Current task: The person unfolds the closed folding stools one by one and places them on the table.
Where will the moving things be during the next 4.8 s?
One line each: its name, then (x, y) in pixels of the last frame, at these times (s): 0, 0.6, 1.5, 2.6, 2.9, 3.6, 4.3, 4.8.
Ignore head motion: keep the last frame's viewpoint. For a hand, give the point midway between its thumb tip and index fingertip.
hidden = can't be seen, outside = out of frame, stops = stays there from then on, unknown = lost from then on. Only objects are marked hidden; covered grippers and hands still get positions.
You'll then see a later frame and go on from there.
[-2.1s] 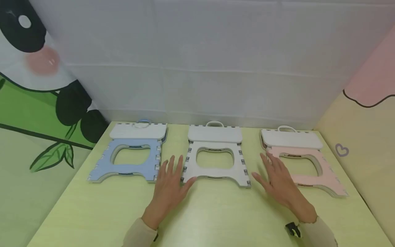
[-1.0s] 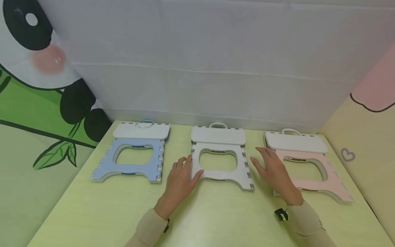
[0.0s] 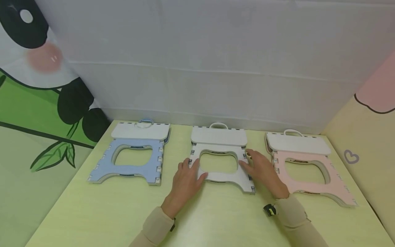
right hand: (237, 155) (237, 156) (235, 156) (236, 165) (236, 168) (237, 170) (239, 169) (244, 161)

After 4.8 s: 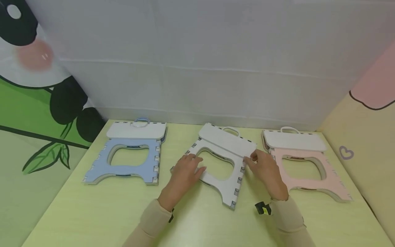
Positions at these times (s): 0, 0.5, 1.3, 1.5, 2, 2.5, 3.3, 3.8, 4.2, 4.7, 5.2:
left hand: (198, 164) (206, 166) (222, 175) (224, 177) (229, 178) (231, 176) (232, 180) (231, 180) (230, 182) stops
right hand: (242, 159) (243, 147) (242, 138) (240, 137) (238, 132) (237, 130) (232, 131) (231, 131) (232, 132) (235, 135) (239, 136)

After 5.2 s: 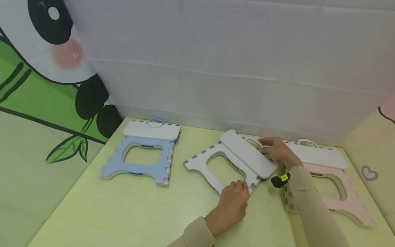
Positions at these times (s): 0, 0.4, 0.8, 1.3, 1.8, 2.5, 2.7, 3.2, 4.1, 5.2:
white folding stool: (232, 165) (233, 162) (235, 161) (240, 160) (243, 157) (246, 155) (247, 155) (250, 153) (256, 150) (257, 147)
left hand: (239, 192) (236, 190) (236, 188) (236, 185) (236, 185) (236, 184) (236, 184) (237, 183) (238, 180) (238, 178)
right hand: (253, 144) (255, 143) (259, 143) (265, 142) (269, 140) (275, 135) (275, 134) (277, 131) (281, 124) (276, 118)

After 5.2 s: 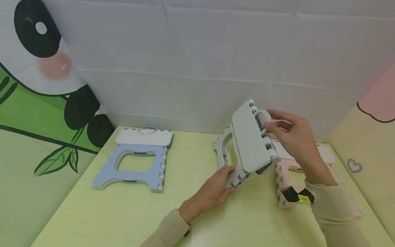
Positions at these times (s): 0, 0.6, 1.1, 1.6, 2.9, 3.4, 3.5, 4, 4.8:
white folding stool: (246, 146) (244, 145) (244, 145) (242, 144) (238, 145) stops
right hand: (261, 117) (253, 114) (248, 113) (244, 112) (248, 120) (247, 135) (246, 137) (244, 147) (241, 161)

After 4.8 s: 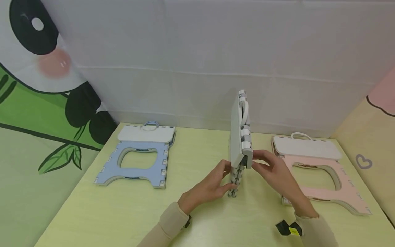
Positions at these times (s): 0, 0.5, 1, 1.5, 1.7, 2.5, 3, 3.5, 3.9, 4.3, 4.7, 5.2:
left hand: (230, 176) (230, 175) (230, 175) (230, 175) (229, 176) (230, 176) (229, 176) (228, 176) (226, 175) (224, 175) (223, 175) (220, 174)
right hand: (244, 158) (240, 167) (237, 171) (234, 172) (234, 172) (233, 172) (233, 172) (235, 172) (237, 172) (240, 172) (243, 173) (245, 172)

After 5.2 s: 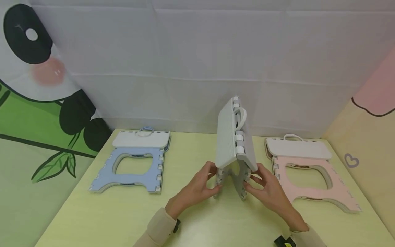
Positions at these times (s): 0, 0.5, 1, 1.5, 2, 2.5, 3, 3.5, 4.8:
left hand: (215, 177) (213, 177) (212, 176) (210, 176) (210, 175) (209, 175) (208, 174) (208, 174) (202, 166)
right hand: (239, 174) (242, 174) (244, 173) (246, 173) (248, 173) (250, 172) (251, 172) (251, 172) (259, 167)

